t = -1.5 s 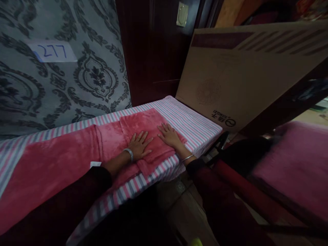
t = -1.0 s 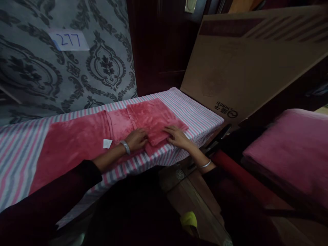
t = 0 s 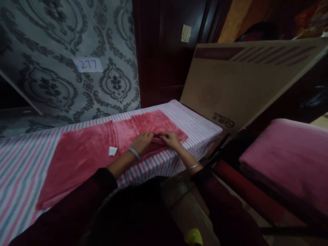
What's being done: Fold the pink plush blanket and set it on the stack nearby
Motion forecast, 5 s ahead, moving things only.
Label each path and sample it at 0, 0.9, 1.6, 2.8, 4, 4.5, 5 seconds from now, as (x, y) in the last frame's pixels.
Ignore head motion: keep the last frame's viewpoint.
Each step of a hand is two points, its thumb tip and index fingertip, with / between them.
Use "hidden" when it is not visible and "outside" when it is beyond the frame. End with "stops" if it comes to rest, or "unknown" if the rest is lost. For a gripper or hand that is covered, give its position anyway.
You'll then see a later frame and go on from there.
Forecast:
left hand: (149, 140)/(152, 137) (149, 150)/(151, 145) (154, 133)/(152, 126) (143, 125)/(141, 120) (109, 137)/(106, 132) (116, 134)/(112, 129) (112, 133)/(112, 129)
right hand: (160, 137)/(158, 137) (160, 148)/(153, 140) (144, 148)/(143, 140) (142, 147)/(139, 138) (136, 141)/(137, 133) (154, 127)/(155, 121) (166, 127)/(166, 127)

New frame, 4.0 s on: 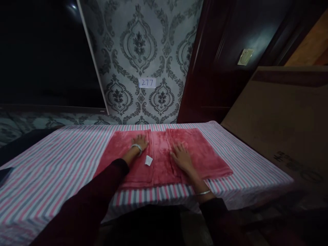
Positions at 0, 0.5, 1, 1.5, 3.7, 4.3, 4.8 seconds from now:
pink plush blanket: (159, 154) (159, 154) (160, 155) hidden (145, 170) (134, 159) (127, 158)
left hand: (147, 142)/(144, 137) (153, 141)/(150, 136) (151, 140)/(151, 136) (132, 133)/(135, 134) (102, 160)/(104, 162) (101, 145)/(104, 138) (93, 166)/(89, 171)
right hand: (171, 154)/(172, 146) (192, 146)/(193, 139) (206, 149)/(205, 149) unknown

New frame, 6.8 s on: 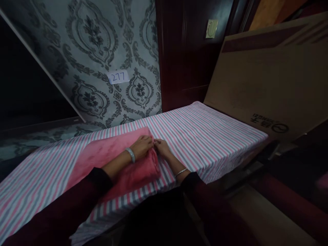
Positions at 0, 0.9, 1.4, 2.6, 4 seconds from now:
pink plush blanket: (117, 161) (113, 168) (113, 168) (115, 163) (122, 163)
left hand: (149, 149)/(152, 151) (132, 143)/(133, 144) (126, 143)/(127, 142) (153, 152)/(154, 141) (103, 172)/(101, 159)
right hand: (153, 142)/(151, 141) (151, 137)/(151, 136) (145, 135)/(144, 137) (151, 132)/(149, 130) (145, 170)/(143, 160)

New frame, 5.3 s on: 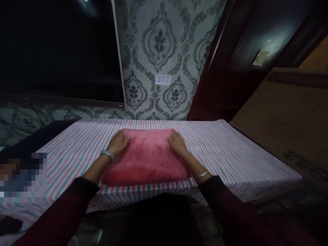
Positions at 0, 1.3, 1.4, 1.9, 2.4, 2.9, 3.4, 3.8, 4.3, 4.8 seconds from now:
left hand: (130, 137)/(126, 129) (154, 182)/(156, 161) (154, 181)/(157, 161) (156, 184)/(156, 162) (139, 178)/(139, 161) (135, 174)/(138, 160) (178, 178)/(180, 162) (182, 183)/(179, 167) (179, 181)/(182, 165) (139, 164)/(135, 152)
right hand: (168, 138)/(169, 130) (141, 148)/(136, 141) (143, 143)/(139, 136) (146, 133)/(145, 129) (125, 143)/(121, 139) (130, 131)/(129, 127) (160, 145)/(155, 139) (159, 133)/(156, 131) (164, 135)/(161, 130) (168, 159)/(166, 148)

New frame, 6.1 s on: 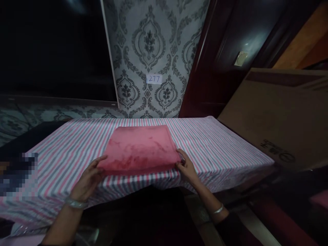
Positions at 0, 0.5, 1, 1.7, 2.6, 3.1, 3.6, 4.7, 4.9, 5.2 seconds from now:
left hand: (104, 166)/(106, 156) (112, 147)/(116, 147) (119, 142)/(117, 137) (116, 135)/(111, 131) (166, 129)/(162, 126) (149, 145)/(149, 136) (127, 150)/(124, 140) (109, 156)/(107, 151) (107, 154)/(104, 151) (119, 154)/(112, 142)

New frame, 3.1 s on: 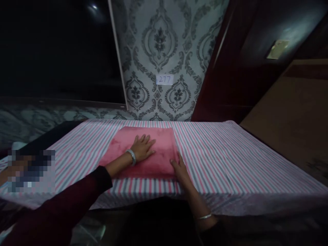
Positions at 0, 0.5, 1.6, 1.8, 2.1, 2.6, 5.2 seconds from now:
left hand: (155, 152)/(155, 141) (131, 154)/(129, 144) (113, 160)/(113, 154) (111, 158)/(110, 153) (122, 159)/(117, 145) (123, 159)/(122, 148) (144, 176)/(146, 158)
right hand: (170, 159)/(176, 150) (170, 160)/(173, 151) (171, 161)/(173, 152) (173, 159)/(177, 149) (155, 158)/(160, 144) (157, 156)/(161, 145) (175, 156)/(177, 151)

